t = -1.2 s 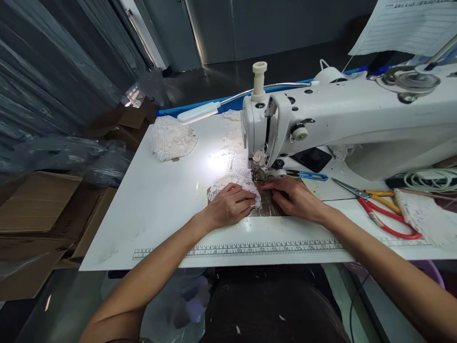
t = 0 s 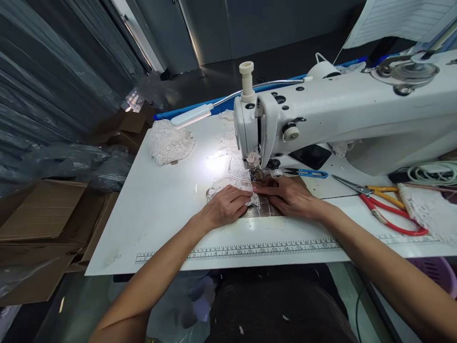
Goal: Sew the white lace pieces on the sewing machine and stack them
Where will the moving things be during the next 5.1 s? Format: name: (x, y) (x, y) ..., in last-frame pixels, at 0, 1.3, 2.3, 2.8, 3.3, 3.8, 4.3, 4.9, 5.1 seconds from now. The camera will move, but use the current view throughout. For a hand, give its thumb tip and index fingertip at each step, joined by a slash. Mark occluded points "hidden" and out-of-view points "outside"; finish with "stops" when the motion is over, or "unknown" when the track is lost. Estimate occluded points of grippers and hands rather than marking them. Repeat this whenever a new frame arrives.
left hand: (248, 204)/(252, 204) (248, 209)/(253, 207) (251, 208)/(251, 193) (252, 210)/(251, 194) (254, 209)/(253, 192) (253, 200)/(251, 185) (251, 194)/(251, 184) stops
right hand: (270, 196)/(254, 192) (274, 198)/(257, 194) (269, 205)/(254, 204) (269, 206)/(255, 205) (268, 206)/(254, 204) (264, 200)/(252, 196) stops

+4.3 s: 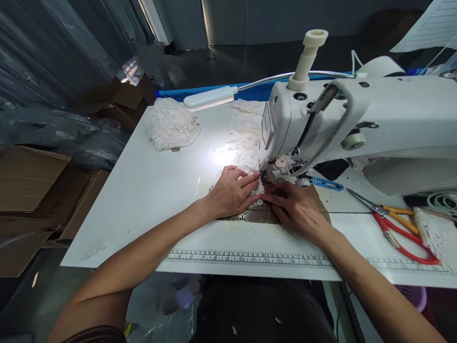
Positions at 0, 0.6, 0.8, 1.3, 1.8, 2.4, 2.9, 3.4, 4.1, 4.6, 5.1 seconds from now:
white lace piece: (246, 187) (245, 186) (245, 185) (245, 185) (243, 183) (247, 181) (245, 177) (250, 184) (250, 181) (244, 175) (242, 172)
blue thread snips: (323, 182) (323, 182) (323, 182) (323, 182) (323, 182) (323, 182) (323, 182) (323, 182) (315, 180) (294, 201) (267, 183)
left hand: (260, 198)/(261, 186) (259, 198)/(261, 186) (260, 198)/(260, 186) (262, 199)/(260, 185) (261, 200)/(261, 186) (260, 198)/(261, 188) (260, 189)/(260, 179) (255, 189)/(255, 183) (252, 192)/(256, 196) (261, 185)/(256, 175) (256, 181)/(257, 169)
right hand: (272, 205)/(260, 198) (274, 204)/(259, 198) (274, 205)/(260, 199) (275, 205)/(260, 199) (275, 206)/(260, 199) (274, 204)/(260, 197) (272, 197)/(262, 187) (286, 194)/(281, 189) (314, 187)/(310, 180) (288, 201)/(289, 198) (267, 183)/(271, 186)

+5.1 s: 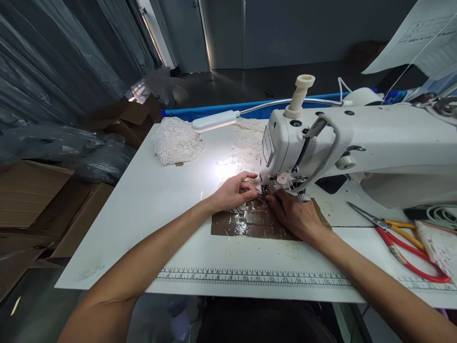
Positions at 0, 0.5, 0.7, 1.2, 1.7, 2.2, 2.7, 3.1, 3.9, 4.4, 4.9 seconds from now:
white lace piece: (245, 186) (244, 184) (244, 184) (245, 184) (252, 200) (255, 198) (253, 196) (247, 196) (250, 191) stops
blue thread snips: (269, 196) (264, 193) (263, 193) (262, 193) (289, 192) (317, 191) (326, 194) stops
left hand: (259, 195)/(259, 182) (259, 194)/(258, 180) (258, 194)/(257, 180) (260, 196)/(261, 181) (258, 191)/(259, 192) (259, 193)/(259, 195) (260, 237)/(263, 237) (258, 191)/(253, 190) (257, 194)/(259, 196) (259, 203)/(261, 204) (260, 205)/(261, 206)
right hand: (269, 197)/(274, 200) (266, 195)/(268, 197) (266, 195)/(270, 198) (262, 195)/(267, 198) (312, 201)/(309, 206) (316, 198)/(313, 186) (304, 206)/(294, 199) (272, 216)/(260, 203) (276, 216)/(266, 202) (274, 218)/(263, 207) (278, 214)/(266, 207)

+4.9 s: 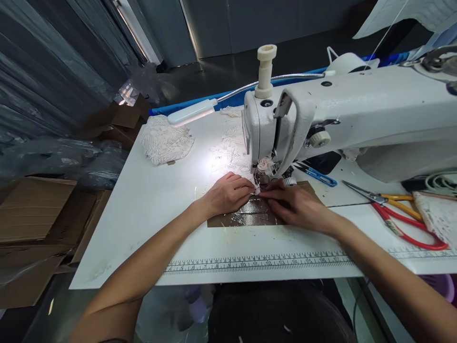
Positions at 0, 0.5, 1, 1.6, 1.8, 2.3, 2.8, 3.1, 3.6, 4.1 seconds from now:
left hand: (253, 194)/(254, 195) (252, 195)/(255, 194) (252, 191)/(255, 190) (253, 194)/(255, 194) (253, 193)/(255, 193) (253, 195)/(255, 195) (252, 197)/(255, 196) (251, 197)/(254, 197) (252, 199)/(252, 197) (251, 204)/(253, 196)

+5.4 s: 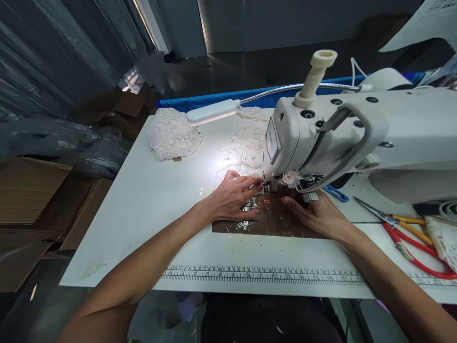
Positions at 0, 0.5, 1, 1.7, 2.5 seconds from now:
white lace piece: (245, 182) (241, 178) (240, 182) (233, 203) (233, 207)
blue thread snips: (333, 192) (333, 192) (320, 187) (292, 190) (262, 193)
left hand: (260, 211)/(264, 189) (258, 209)/(264, 182) (245, 179)/(260, 183) (237, 184)/(244, 177) (233, 190)/(234, 196)
right hand: (284, 199)/(286, 198) (294, 197)/(291, 196) (314, 187)/(309, 176) (317, 192)/(317, 197) (272, 202)/(261, 188)

